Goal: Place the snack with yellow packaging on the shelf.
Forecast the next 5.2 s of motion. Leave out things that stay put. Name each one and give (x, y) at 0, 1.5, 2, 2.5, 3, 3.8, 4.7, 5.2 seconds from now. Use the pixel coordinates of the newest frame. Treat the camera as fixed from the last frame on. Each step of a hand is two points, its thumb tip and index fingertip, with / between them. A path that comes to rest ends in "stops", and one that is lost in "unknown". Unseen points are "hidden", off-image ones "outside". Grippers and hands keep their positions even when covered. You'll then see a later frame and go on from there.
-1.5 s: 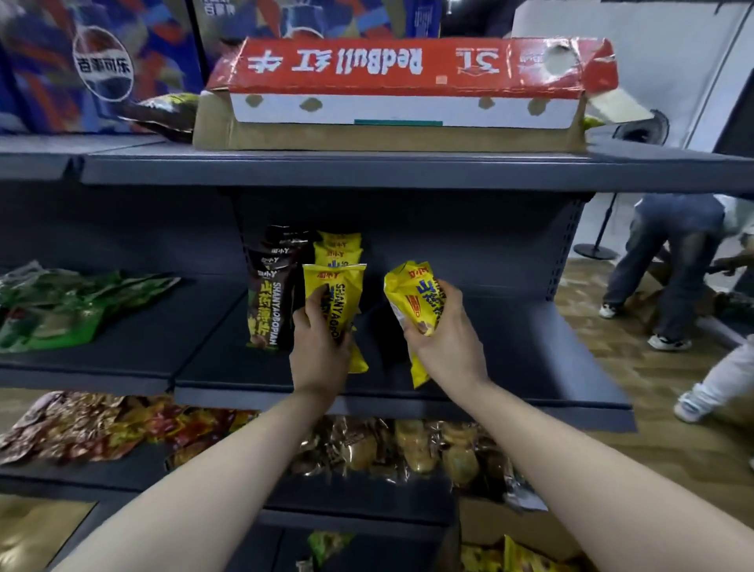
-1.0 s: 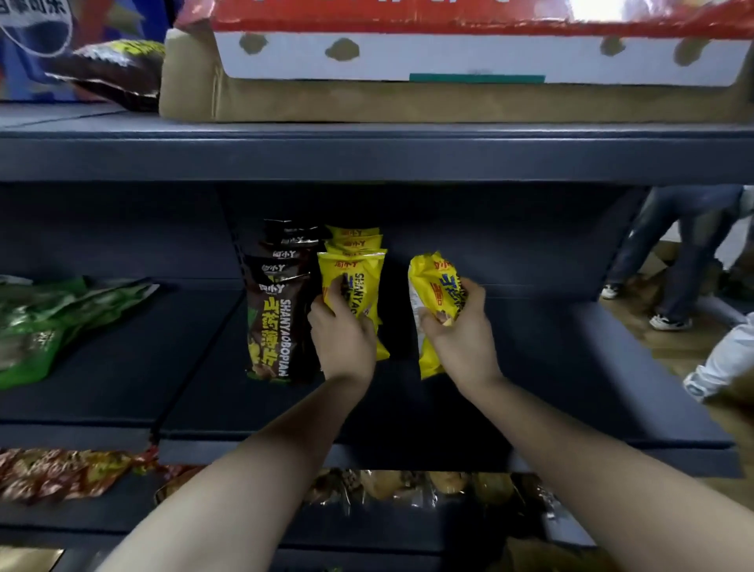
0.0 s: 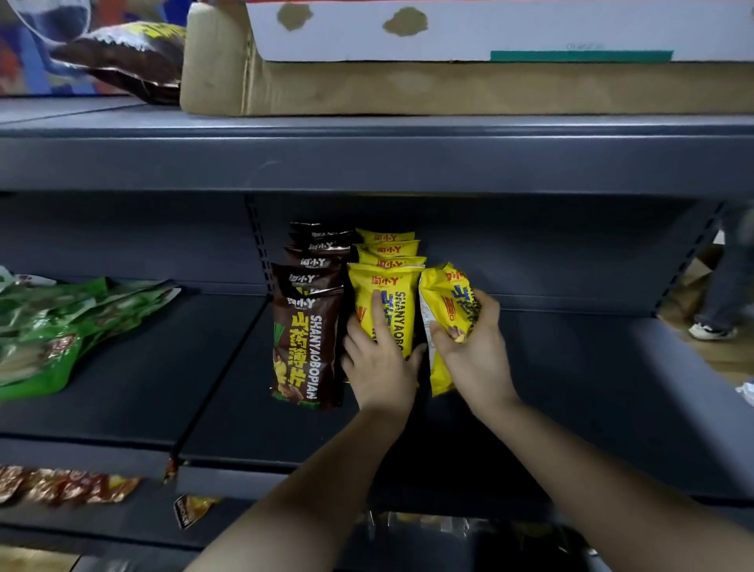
yellow snack bag: (384, 316) (386, 278) stops
yellow snack bag: (449, 322) (406, 346) (392, 344) (390, 343) (391, 340) (385, 346) (384, 340) (387, 351)
left hand: (425, 350)/(370, 297) (372, 288)/(385, 308) (416, 344)/(348, 309) (415, 346)/(348, 311) (415, 334)/(351, 308) (303, 330)/(276, 316) (345, 347)/(280, 320) (343, 378)/(324, 344)
right hand: (431, 325)/(466, 290) (368, 375)/(398, 341) (373, 364)/(383, 331) (376, 371)/(385, 327) (374, 366)/(389, 329) (360, 362)/(395, 326) (359, 354)/(396, 323) (424, 370)/(445, 344)

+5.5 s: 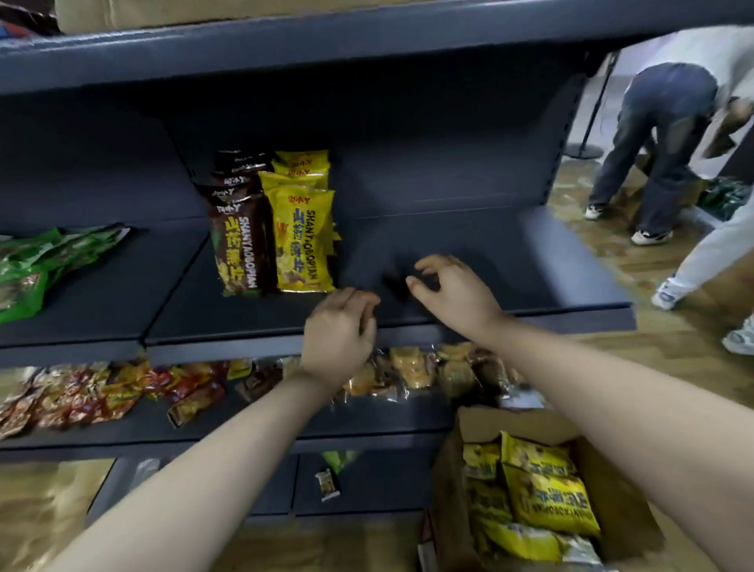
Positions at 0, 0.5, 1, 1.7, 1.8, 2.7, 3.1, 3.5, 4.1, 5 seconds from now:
yellow snack bag: hidden hidden hidden hidden hidden hidden hidden (523, 481) (508, 477) (512, 469)
yellow snack bag: (551, 498) (551, 498) (551, 498) (546, 498) (545, 495) (561, 498) (555, 502) (554, 495) (541, 496) (579, 481)
left hand: (368, 311)/(374, 303) (517, 463)/(513, 455) (517, 507)/(513, 510) (520, 480)/(509, 484) (515, 484)/(510, 489) (536, 472)/(533, 442) (524, 487)/(517, 458) (516, 505)/(501, 443) (514, 512)/(516, 464) (520, 487)/(533, 447)
right hand: (407, 277)/(416, 263) (562, 430)/(551, 419) (571, 505)/(573, 491) (543, 474)/(581, 490) (542, 479)/(582, 490) (563, 497)/(573, 473) (543, 492)/(574, 483) (544, 484)/(563, 460) (528, 501)/(520, 465) (568, 478)/(554, 437)

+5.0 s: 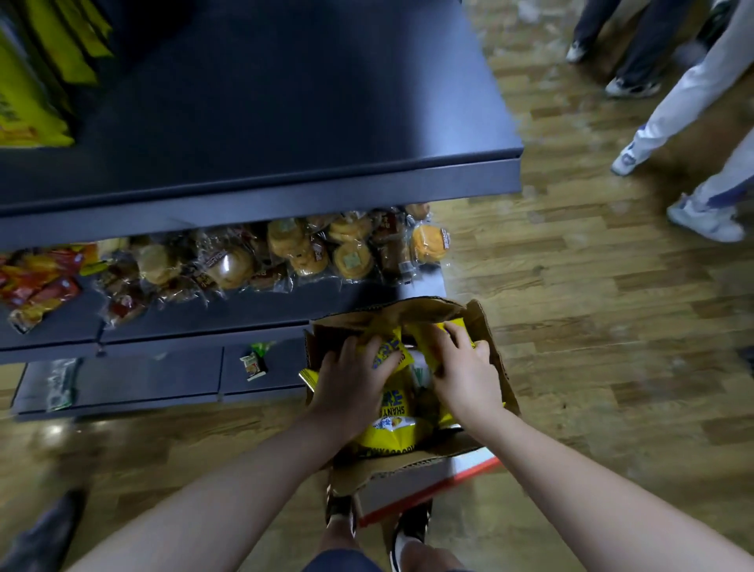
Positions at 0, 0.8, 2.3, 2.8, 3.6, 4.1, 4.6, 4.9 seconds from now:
yellow snack bag: (359, 368) (251, 290) outside outside outside stops
yellow snack bag: (449, 368) (421, 282) outside outside outside outside outside outside
left hand: (378, 381)/(398, 339) (286, 334)/(293, 255) outside outside outside outside outside outside
right hand: (438, 366)/(431, 325) (414, 295)/(395, 213) outside outside outside outside outside outside

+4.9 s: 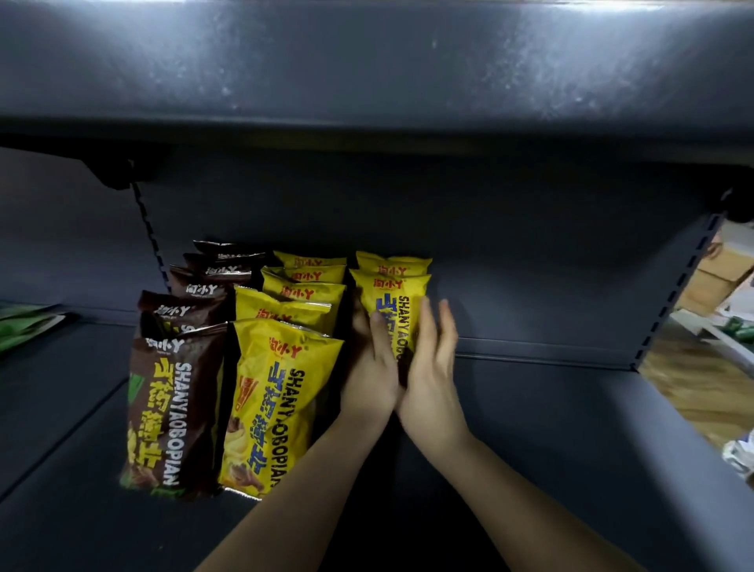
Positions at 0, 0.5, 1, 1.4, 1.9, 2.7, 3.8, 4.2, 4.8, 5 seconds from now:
left hand: (387, 314)/(376, 301) (367, 320)/(361, 318) (388, 328)/(383, 344) (491, 436)/(459, 412) outside outside outside outside outside outside
right hand: (382, 360)/(418, 295) (364, 350)/(392, 311) (383, 354)/(406, 341) (513, 439)/(502, 430) outside outside outside outside outside outside

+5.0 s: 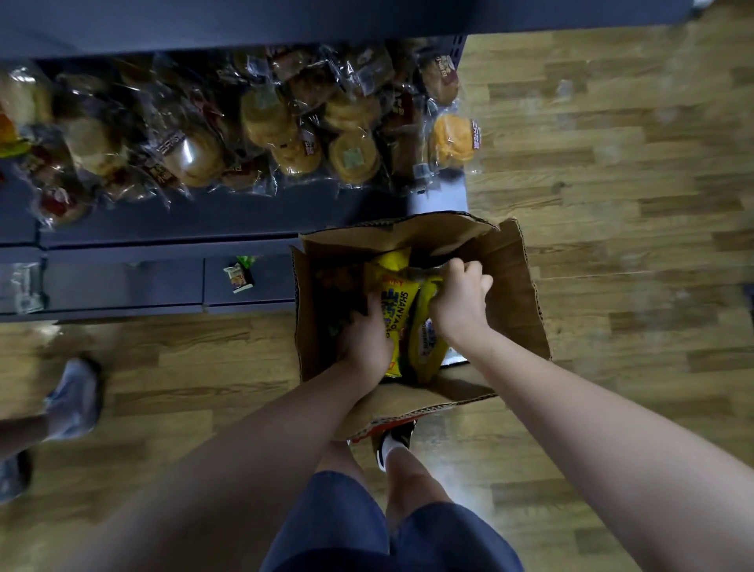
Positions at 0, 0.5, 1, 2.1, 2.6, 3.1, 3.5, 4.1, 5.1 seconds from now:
yellow snack bag: (391, 316) (378, 308) (377, 305) (402, 300) (385, 317) (375, 305) (376, 301) (387, 308) hidden
yellow snack bag: (428, 330) (415, 323) (425, 305) (446, 315) (434, 301) (445, 301) (442, 299) (458, 301) hidden
left hand: (390, 335)/(370, 289) (381, 325)/(363, 287) (372, 317)/(348, 275) (411, 289)/(371, 279) (424, 331)/(402, 317) (394, 336)/(393, 286) (372, 356)/(389, 302) (392, 326)/(403, 278) unknown
right hand: (458, 296)/(449, 274) (410, 298)/(439, 300) (400, 293)/(443, 271) (453, 294)/(455, 259) (406, 309)/(453, 273) (419, 316)/(429, 265) (437, 307)/(419, 270) (435, 312)/(439, 265) unknown

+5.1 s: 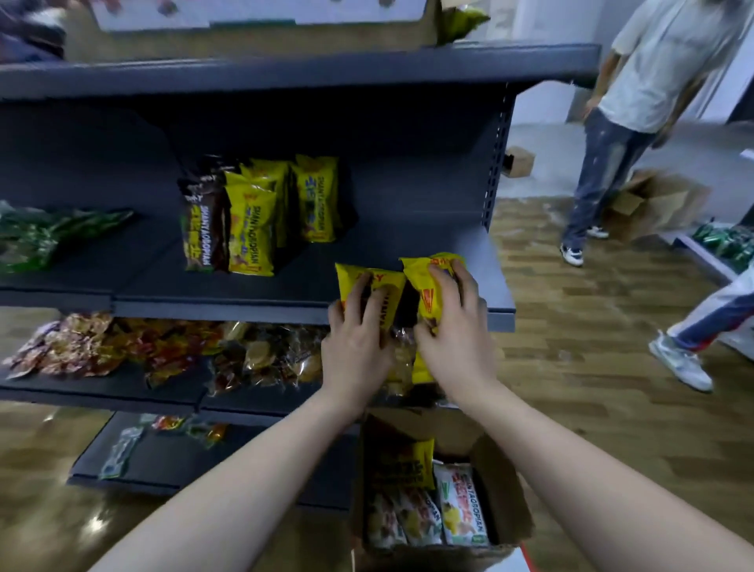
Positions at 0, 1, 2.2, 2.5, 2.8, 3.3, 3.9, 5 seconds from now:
yellow snack bag: (369, 309) (309, 209) (307, 207) (301, 205) (303, 177) stops
yellow snack bag: (434, 309) (353, 206) (340, 212) (331, 214) (315, 211) (303, 212) (311, 217) (307, 228)
left hand: (392, 332)/(384, 290) (320, 222)/(317, 188) (331, 221)/(313, 191) (320, 222)/(312, 196) (304, 236)/(302, 215) (306, 242)/(283, 216) (317, 240)/(284, 202) (265, 262)/(234, 223)
right hand: (421, 321)/(431, 266) (347, 210)/(352, 169) (333, 217)/(338, 178) (325, 216)/(331, 178) (302, 213)/(316, 180) (283, 216)/(293, 186) (296, 229)/(320, 207) (296, 248)/(314, 221)

